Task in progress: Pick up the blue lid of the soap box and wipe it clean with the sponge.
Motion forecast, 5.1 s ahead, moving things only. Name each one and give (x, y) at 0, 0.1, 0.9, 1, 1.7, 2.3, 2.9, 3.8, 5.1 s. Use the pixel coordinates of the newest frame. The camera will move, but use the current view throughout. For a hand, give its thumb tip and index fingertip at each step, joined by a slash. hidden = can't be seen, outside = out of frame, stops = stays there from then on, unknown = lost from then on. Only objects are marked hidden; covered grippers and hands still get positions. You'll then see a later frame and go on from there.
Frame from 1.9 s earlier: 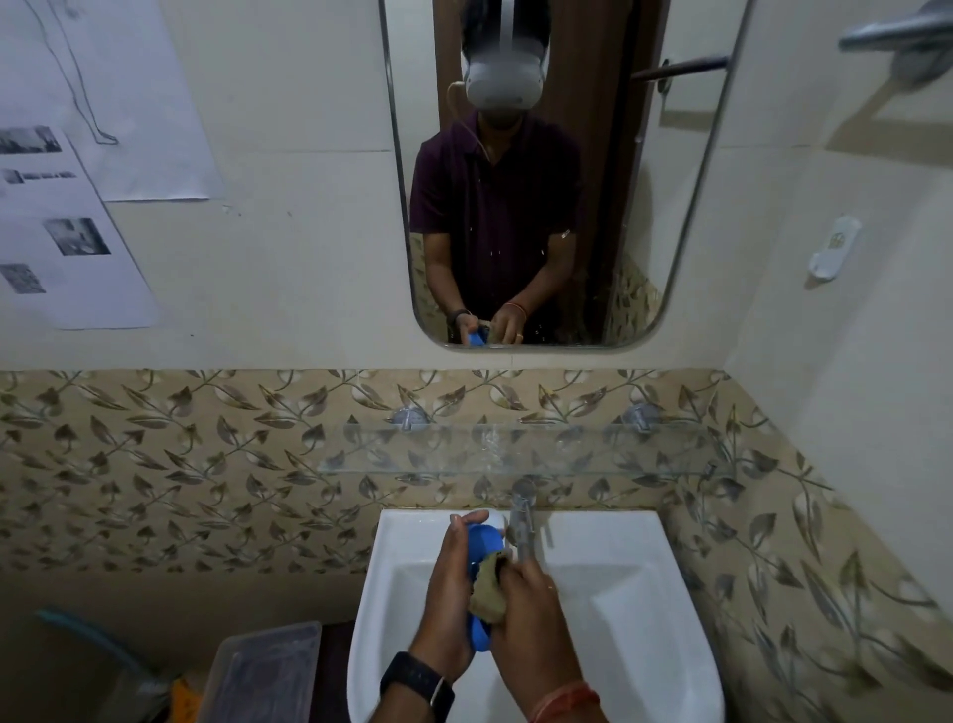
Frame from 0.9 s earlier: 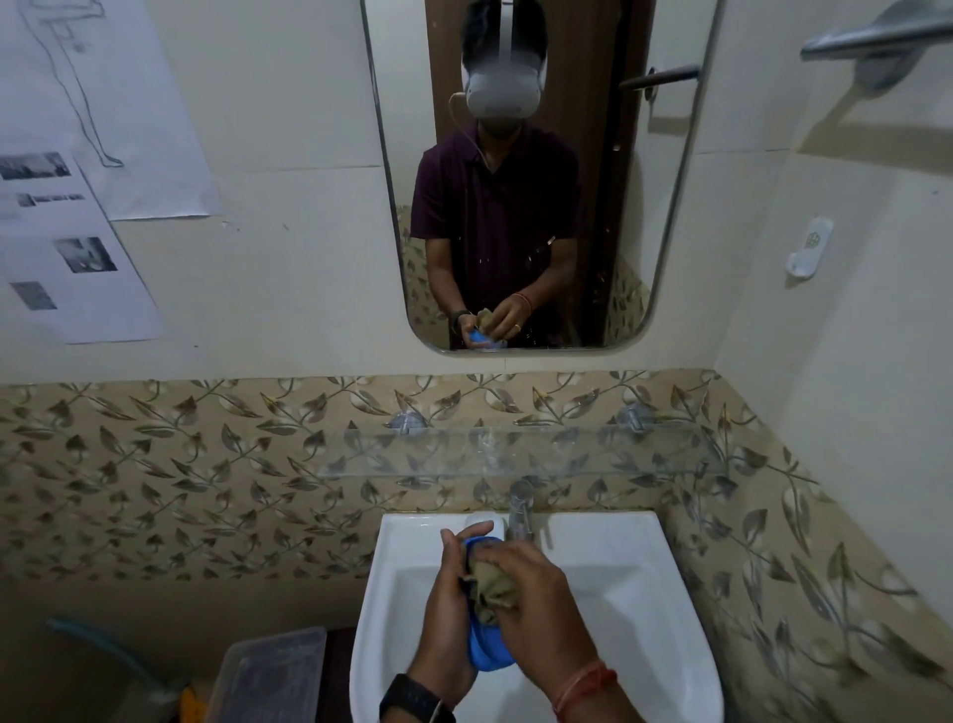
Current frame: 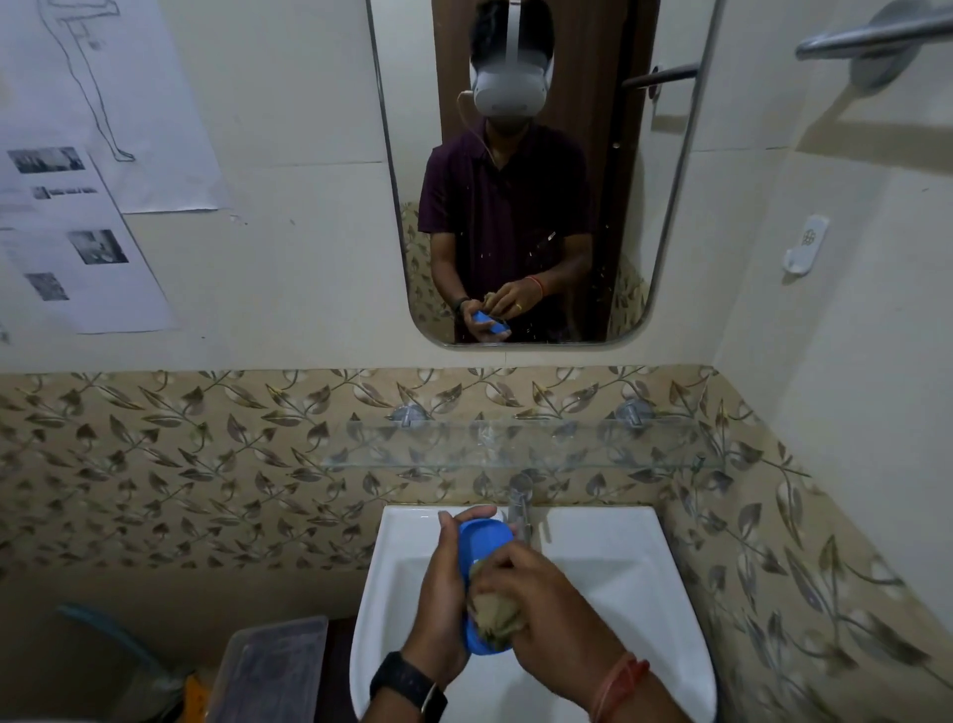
blue slotted soap box half: (485, 584) (488, 584) (501, 587) (506, 591) (504, 613) (498, 605) (502, 610) (489, 595) (513, 590)
olive cleaning cloth (sponge): (496, 610) (509, 619) (514, 625) (526, 622) (502, 611) (515, 608) (500, 591) (490, 563) (521, 554)
left hand: (450, 513)/(500, 518) (449, 512)/(499, 517) (466, 519)/(513, 529) (467, 521)/(515, 529) (464, 539)/(516, 549) (457, 534)/(509, 544) (470, 530)/(525, 545) (454, 513)/(510, 527) (465, 515)/(513, 516)
right hand: (508, 608)/(468, 592) (514, 610)/(482, 596) (523, 629)/(485, 601) (528, 616)/(497, 590) (505, 603)/(478, 576) (517, 607)/(499, 581) (508, 597)/(479, 561) (503, 569)/(478, 531) (536, 567)/(502, 530)

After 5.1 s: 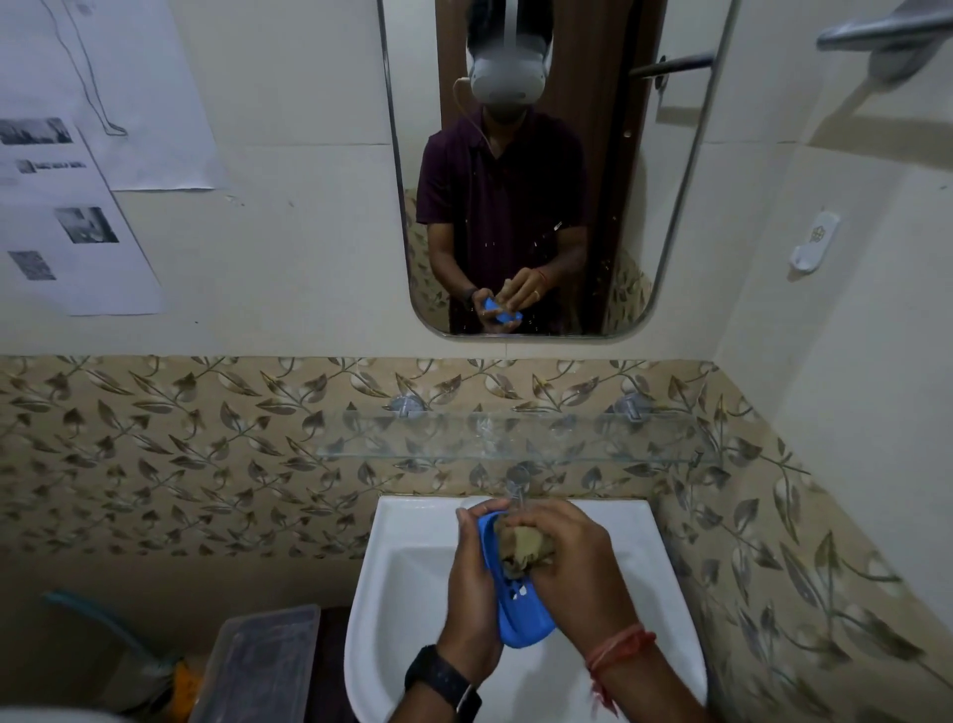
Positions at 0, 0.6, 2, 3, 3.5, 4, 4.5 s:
blue slotted soap box half: (514, 583) (521, 507) (525, 534) (539, 552) (519, 536) (518, 537) (534, 538)
olive cleaning cloth (sponge): (523, 547) (568, 546) (532, 576) (580, 512) (551, 548) (525, 599) (532, 615)
left hand: (467, 507)/(514, 509) (492, 514)/(490, 535) (495, 518)/(549, 533) (504, 512)/(568, 541) (490, 507)/(550, 545) (486, 518)/(546, 535) (499, 520)/(558, 540)
right hand: (538, 560)/(504, 523) (570, 565)/(571, 527) (546, 593)/(521, 550) (591, 527)/(584, 496) (556, 571)/(553, 537) (536, 597)/(526, 581) (536, 627)/(521, 599)

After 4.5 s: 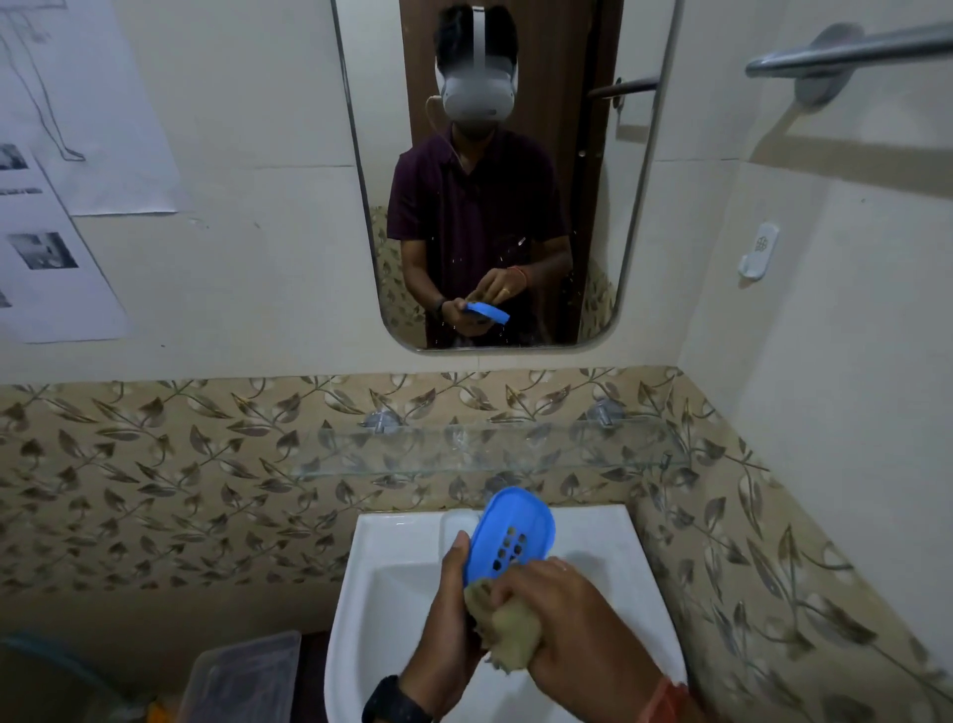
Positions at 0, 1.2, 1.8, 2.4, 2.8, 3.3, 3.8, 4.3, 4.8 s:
blue slotted soap box half: (508, 547) (495, 546) (495, 554) (494, 559) (472, 555) (483, 549) (476, 564) (479, 568) (468, 566)
olive cleaning cloth (sponge): (505, 625) (507, 553) (501, 591) (493, 631) (517, 569) (548, 514) (517, 546) (526, 543) (532, 530)
left hand: (472, 532)/(532, 548) (462, 525)/(532, 546) (465, 537)/(531, 561) (459, 552)/(518, 555) (442, 548)/(492, 546) (456, 541)/(505, 546) (446, 551)/(502, 576) (449, 557)/(499, 585) (441, 553)/(489, 579)
right hand: (510, 636)/(494, 609) (510, 564)/(479, 530) (515, 597)/(485, 555) (487, 637)/(463, 607) (528, 594)/(514, 588) (545, 529)/(536, 503) (535, 554)/(510, 532) (530, 551)/(510, 524) (526, 544)/(513, 518)

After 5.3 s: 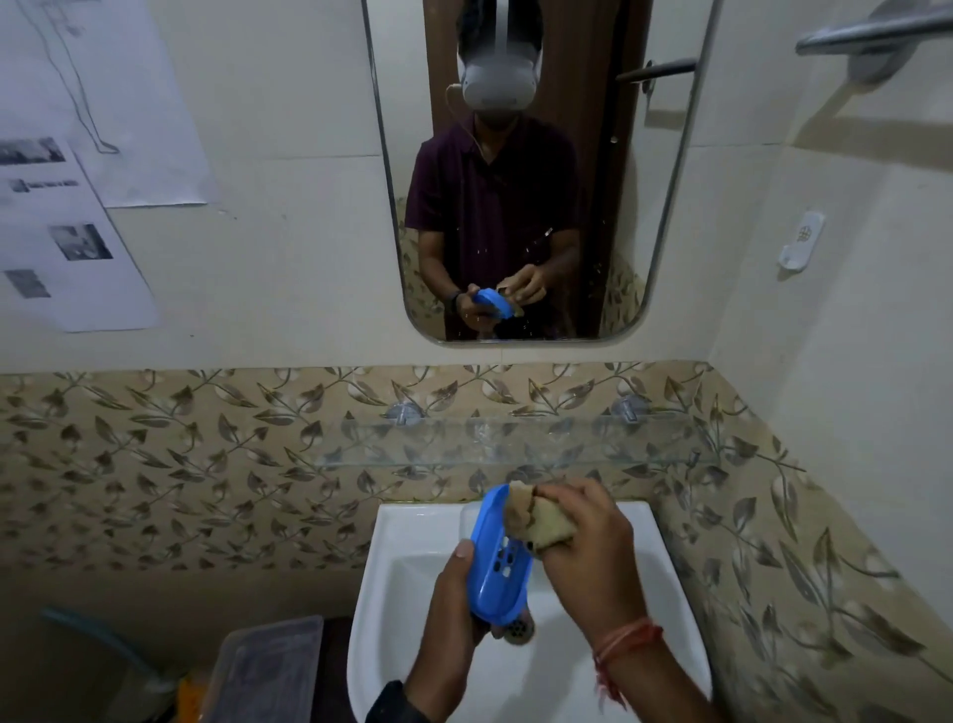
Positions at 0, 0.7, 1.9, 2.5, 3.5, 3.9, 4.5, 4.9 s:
blue slotted soap box half: (500, 555) (536, 567) (548, 567) (502, 553) (506, 551) (493, 547) (506, 573) (501, 559)
olive cleaning cloth (sponge): (538, 517) (607, 514) (604, 541) (517, 562) (531, 553) (517, 619) (544, 544) (544, 613)
left hand: (479, 541)/(519, 554) (551, 608)/(519, 538) (568, 610)/(532, 522) (488, 496)/(536, 491) (466, 483)/(535, 492) (461, 490)/(520, 500) (475, 511)/(536, 509) (464, 499)/(525, 498)
right hand: (543, 530)/(525, 493) (613, 526)/(596, 478) (601, 561)/(604, 544) (533, 589)/(509, 547) (573, 567)/(534, 552) (552, 615)/(523, 600) (518, 550)/(520, 501) (573, 609)/(552, 600)

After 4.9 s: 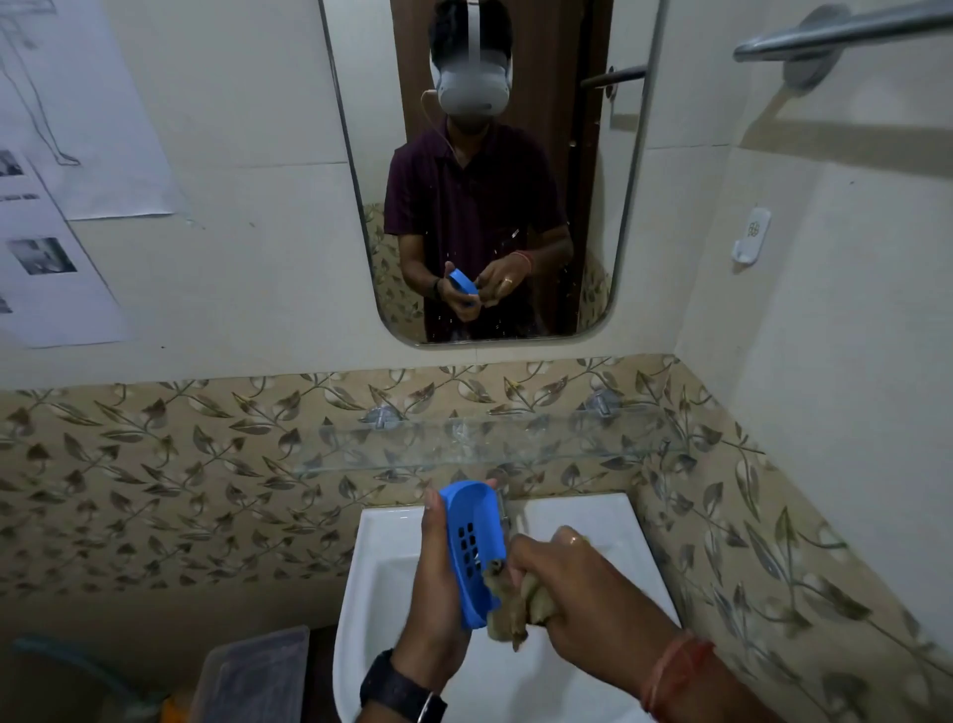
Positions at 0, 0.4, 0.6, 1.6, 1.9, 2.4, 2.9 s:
blue slotted soap box half: (475, 552) (479, 566) (470, 563) (473, 570) (460, 567) stops
olive cleaning cloth (sponge): (517, 601) (502, 573) (507, 625) (511, 564) (482, 610) (491, 585) (501, 565)
left hand: (437, 495)/(498, 492) (444, 496)/(510, 514) (437, 507)/(491, 507) (427, 513)/(499, 509) (424, 513)/(493, 510) (413, 506)/(484, 505) (412, 502)/(487, 511)
right hand: (545, 595)/(524, 587) (535, 584)/(499, 575) (498, 633)/(508, 617) (522, 586)/(515, 559) (506, 617)/(485, 592) (509, 590)/(497, 571) (522, 570)/(509, 549)

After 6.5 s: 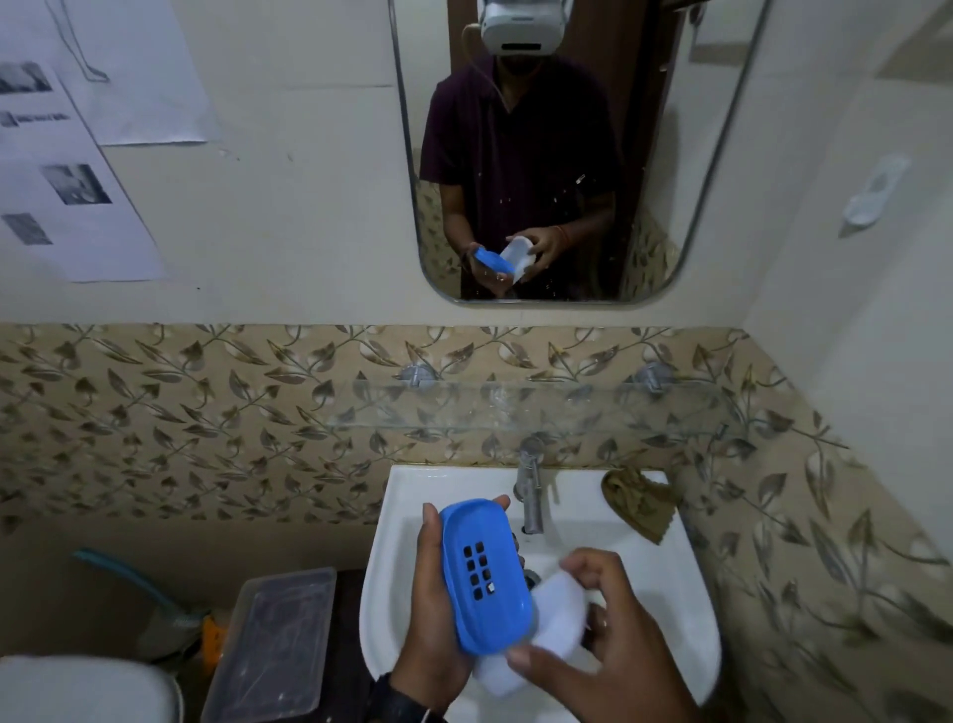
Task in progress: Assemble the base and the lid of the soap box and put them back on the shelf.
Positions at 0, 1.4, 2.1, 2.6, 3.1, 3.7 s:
blue slotted soap box half: (485, 575) (511, 589) (573, 532) (552, 535) (543, 400) (541, 392)
white printed soap box half: (541, 629) (531, 570) (575, 516) (553, 523) (544, 377) (541, 371)
left hand: (452, 509)/(512, 508) (463, 528)/(512, 497) (568, 549)/(536, 504) (541, 504)/(533, 469) (524, 407)/(504, 359) (534, 408)/(520, 375)
right hand: (508, 675)/(547, 576) (632, 520)/(597, 494) (561, 582)/(604, 546) (585, 535)/(602, 512) (555, 407)/(574, 376) (609, 405)/(623, 392)

